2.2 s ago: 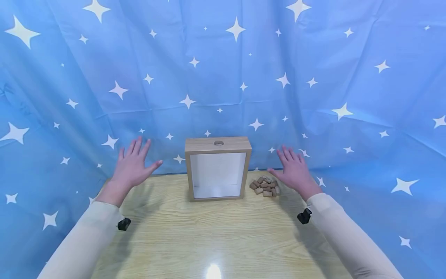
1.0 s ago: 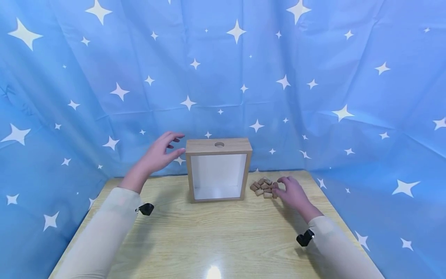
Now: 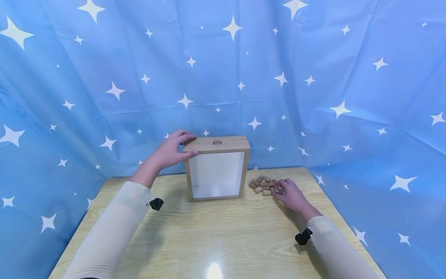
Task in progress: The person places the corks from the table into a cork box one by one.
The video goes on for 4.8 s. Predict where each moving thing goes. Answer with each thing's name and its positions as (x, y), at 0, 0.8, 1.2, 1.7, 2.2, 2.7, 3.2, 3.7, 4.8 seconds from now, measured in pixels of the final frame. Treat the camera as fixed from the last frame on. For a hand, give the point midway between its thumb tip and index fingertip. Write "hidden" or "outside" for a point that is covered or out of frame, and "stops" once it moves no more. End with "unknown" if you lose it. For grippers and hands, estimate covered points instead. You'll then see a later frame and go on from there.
light tan cork: (279, 190) (278, 190) (278, 190) (278, 185) (276, 178) (273, 164) (266, 153) (262, 143) (232, 135)
right hand: (279, 190) (281, 191) (282, 191) (282, 185) (279, 179) (276, 164) (271, 152) (267, 143) (240, 137)

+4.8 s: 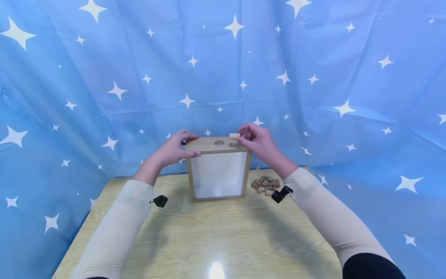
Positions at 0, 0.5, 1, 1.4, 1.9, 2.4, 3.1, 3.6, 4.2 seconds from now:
light tan cork: (235, 136) (225, 136) (219, 141) (218, 143) (207, 191) stops
right hand: (242, 137) (233, 136) (226, 137) (224, 139) (225, 141) (238, 140) (269, 154) (278, 170) (280, 186)

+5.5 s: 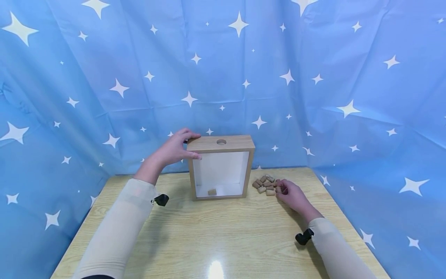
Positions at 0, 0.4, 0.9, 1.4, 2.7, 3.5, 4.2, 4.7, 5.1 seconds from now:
brown cork: (278, 189) (280, 186) (278, 181) (275, 173) (269, 154) (265, 143) (248, 138) (234, 136) (226, 137)
right hand: (282, 191) (283, 187) (283, 181) (281, 173) (276, 155) (273, 144) (258, 138) (245, 135) (238, 135)

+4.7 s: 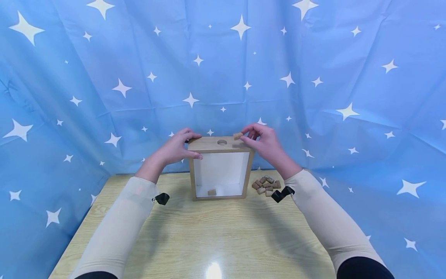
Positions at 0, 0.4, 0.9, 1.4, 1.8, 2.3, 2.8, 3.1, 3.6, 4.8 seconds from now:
brown cork: (238, 136) (230, 136) (224, 140) (224, 142) (237, 187) stops
right hand: (246, 136) (239, 135) (232, 136) (229, 139) (231, 139) (241, 142) (260, 149) (269, 160) (274, 180) (275, 194)

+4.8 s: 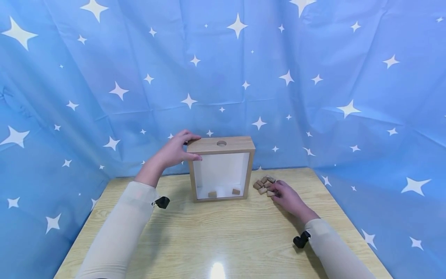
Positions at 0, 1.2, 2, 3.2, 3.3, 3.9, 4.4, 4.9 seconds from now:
light tan cork: (271, 193) (266, 173) (266, 152) (231, 140) (227, 140) (201, 189) stops
right hand: (276, 194) (271, 174) (271, 152) (238, 139) (235, 139) (232, 141) (247, 143) (266, 152)

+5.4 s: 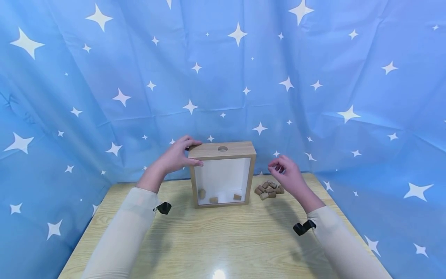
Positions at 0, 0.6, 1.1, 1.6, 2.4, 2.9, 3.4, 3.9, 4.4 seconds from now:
brown cork: (272, 195) (272, 195) (272, 195) (272, 195) (273, 195) (274, 193) (273, 185) (271, 167) (267, 151)
right hand: (274, 168) (280, 186) (278, 193) (279, 195) (279, 196) (281, 194) (279, 185) (277, 168) (274, 152)

